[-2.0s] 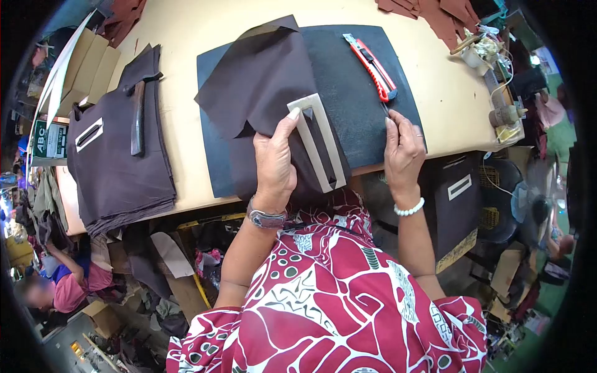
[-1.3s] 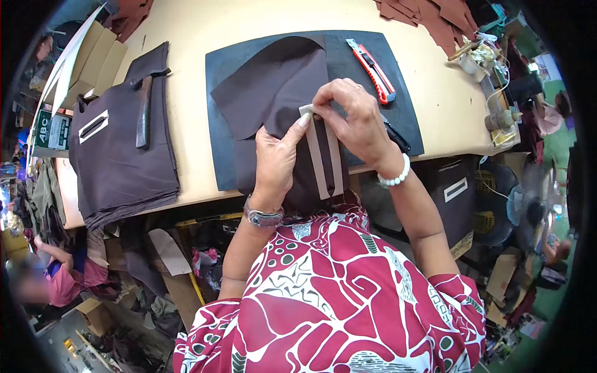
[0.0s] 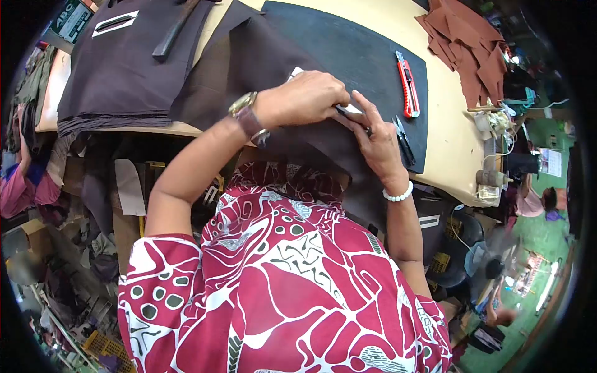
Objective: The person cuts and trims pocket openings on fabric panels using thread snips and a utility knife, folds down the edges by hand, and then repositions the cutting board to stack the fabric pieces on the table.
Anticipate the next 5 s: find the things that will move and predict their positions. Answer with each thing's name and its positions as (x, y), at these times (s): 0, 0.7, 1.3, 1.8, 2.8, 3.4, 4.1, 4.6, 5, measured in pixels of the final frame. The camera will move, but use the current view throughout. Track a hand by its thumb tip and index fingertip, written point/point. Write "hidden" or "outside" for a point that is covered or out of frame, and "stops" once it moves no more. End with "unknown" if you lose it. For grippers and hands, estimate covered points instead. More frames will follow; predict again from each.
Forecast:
dark brown fabric panel with pocket frame: (275, 98) (279, 90) (276, 91) (277, 99) (262, 103) (241, 14) (322, 59) (338, 69) (340, 71)
left hand: (337, 112)/(341, 101) (320, 109)/(327, 106) (318, 109)/(326, 107) (284, 94)/(284, 88) (272, 89)/(263, 77) (283, 21)/outside (335, 92)/(356, 78) (329, 106)/(332, 89) (320, 106)/(325, 99)
right hand: (353, 124)/(355, 94) (361, 123)/(367, 106) (352, 120)/(367, 98) (338, 111)/(358, 86) (257, 47)/(270, 38) outside (458, 122)/(461, 120) (352, 106)/(351, 93) (350, 117)/(347, 104)

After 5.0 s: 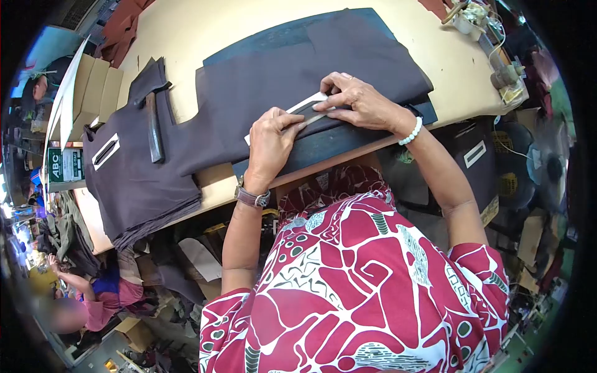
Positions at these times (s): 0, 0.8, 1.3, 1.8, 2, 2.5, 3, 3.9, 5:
dark brown fabric panel with pocket frame: (294, 84) (285, 95) (273, 105) (277, 94) (269, 88) (150, 135) (110, 49) (205, 142) (155, 178)
left hand: (300, 125)/(300, 115) (266, 153)/(262, 148) (255, 160)/(248, 157) (223, 92)/(195, 85) (211, 80)/(204, 80) (97, 156)/(99, 153) (41, 95)/(40, 91) (134, 169)/(131, 162) (108, 186)/(104, 166)
right hand: (332, 116)/(321, 107) (291, 126)/(284, 98) (279, 135)/(270, 107) (253, 128)/(256, 95) (241, 68)/(241, 37) (241, 26)/(245, 24) unknown

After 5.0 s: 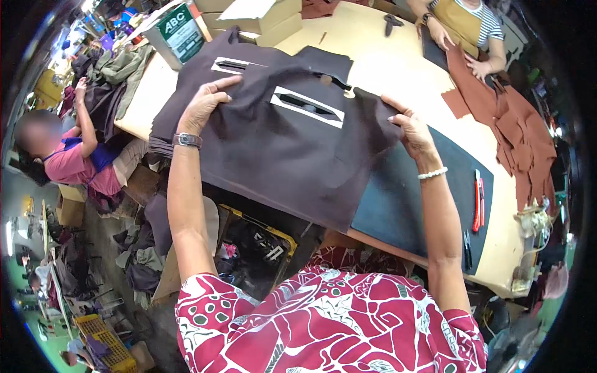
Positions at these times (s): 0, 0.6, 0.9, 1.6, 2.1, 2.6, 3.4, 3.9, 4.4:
dark brown fabric panel with pocket frame: (285, 145) (259, 128) (255, 102) (253, 119) (257, 115) stops
dark brown fabric panel with pocket frame: (458, 319) (458, 319) (458, 319) (458, 319) (458, 319) (458, 319) (458, 319) (454, 323) (472, 311)
hammer: (328, 80) hidden hidden hidden (347, 87) (375, 98) (297, 105) stops
left hand: (227, 99)/(238, 80) (177, 76)/(176, 57) (176, 45)/(176, 23) (253, 66)/(238, 53) (278, 64)/(264, 50) (282, 72)/(270, 60) (282, 75)/(269, 60) (403, 182)/(410, 150) (454, 268)/(474, 247)
right hand: (390, 119)/(381, 98) (347, 104)/(340, 73) (342, 82)/(345, 50) (334, 91)/(341, 66) (343, 91)/(348, 78) (401, 81)/(404, 81) (497, 209)/(519, 203) (454, 301)/(464, 298) (491, 320)/(489, 320)

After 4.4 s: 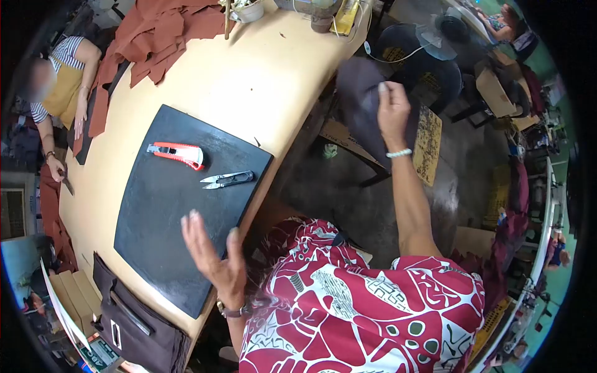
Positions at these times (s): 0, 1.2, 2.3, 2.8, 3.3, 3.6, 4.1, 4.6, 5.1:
dark brown fabric panel with pocket frame: (366, 103) (174, 273) (185, 250) (182, 243) stops
red utility knife: (178, 154) (178, 154) (178, 154) (178, 154) (155, 229) (159, 242) (159, 242) (140, 249) (152, 247)
black thread snips: (229, 180) (229, 180) (223, 166) (209, 211) stops
left hand: (231, 232)/(196, 213) (88, 244)/(76, 238) (254, 228)/(224, 211) (182, 251)/(148, 249) (182, 246)/(145, 244) (183, 245)/(144, 244) (183, 245)/(144, 245) (189, 244)/(144, 241) (189, 243)/(146, 240)
right hand: (381, 85)/(381, 85) (202, 235)/(202, 222) (243, 168)/(237, 157) (183, 164)/(181, 146) (166, 232)/(150, 222) (170, 240)/(149, 237) (168, 240)/(150, 237) (144, 249)/(144, 241) (157, 245)/(148, 242)

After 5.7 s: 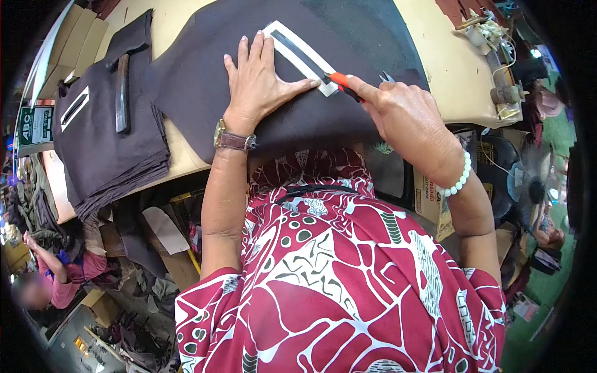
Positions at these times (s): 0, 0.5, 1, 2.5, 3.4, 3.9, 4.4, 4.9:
dark brown fabric panel with pocket frame: (271, 82) (278, 80) (280, 94) (298, 98) (303, 96) (306, 90) (310, 91) (310, 102)
red utility knife: (347, 85) (376, 26) (385, 39) stops
black thread snips: (386, 79) (386, 79) (376, 85) (326, 110) (333, 120) (332, 120) (339, 120) (383, 130)
left hand: (310, 86)/(268, 36) (198, 52)/(190, 60) (236, 61)/(230, 67) (289, 87)/(284, 79) (299, 90)/(293, 83) (303, 95)/(303, 92) (317, 97)/(315, 95) (320, 93)/(316, 83)
right hand: (375, 105)/(354, 79) (388, 29)/(394, 29) (384, 100)/(386, 88) (332, 100)/(329, 108) (340, 110)/(337, 118) (342, 112)/(338, 118) (348, 113)/(348, 117) (352, 123)/(361, 97)

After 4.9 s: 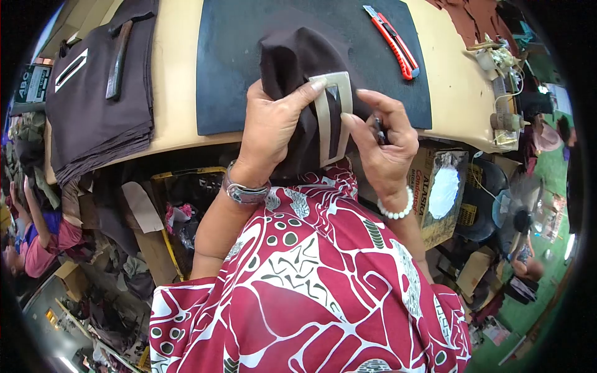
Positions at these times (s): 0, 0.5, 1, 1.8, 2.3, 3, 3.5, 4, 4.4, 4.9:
dark brown fabric panel with pocket frame: (306, 93) (309, 99) (314, 107) (284, 73) (239, 85) (167, 101) (247, 80) (249, 84) (247, 86) (248, 94)
black thread snips: (379, 129) (348, 88) (345, 78) (359, 113) (305, 85) (311, 87) (314, 88) (326, 92) (324, 98) (332, 102)
left hand: (318, 82)/(316, 71) (326, 95)/(326, 81) (319, 91)/(320, 76) (266, 24)/(253, 8) (266, 117)/(287, 84) (172, 47)/(174, 55) (281, 53)/(277, 44) (297, 66)/(294, 54) (301, 60)/(296, 49) (305, 73)/(306, 68)
right hand: (347, 118)/(361, 92) (346, 90)/(347, 79) (336, 88)/(336, 70) (337, 134)/(339, 116) (307, 89)/(307, 67) (375, 68)/(360, 59) (326, 83)/(321, 89) (331, 79)/(332, 82) (333, 89)/(331, 96) (343, 90)/(339, 96)

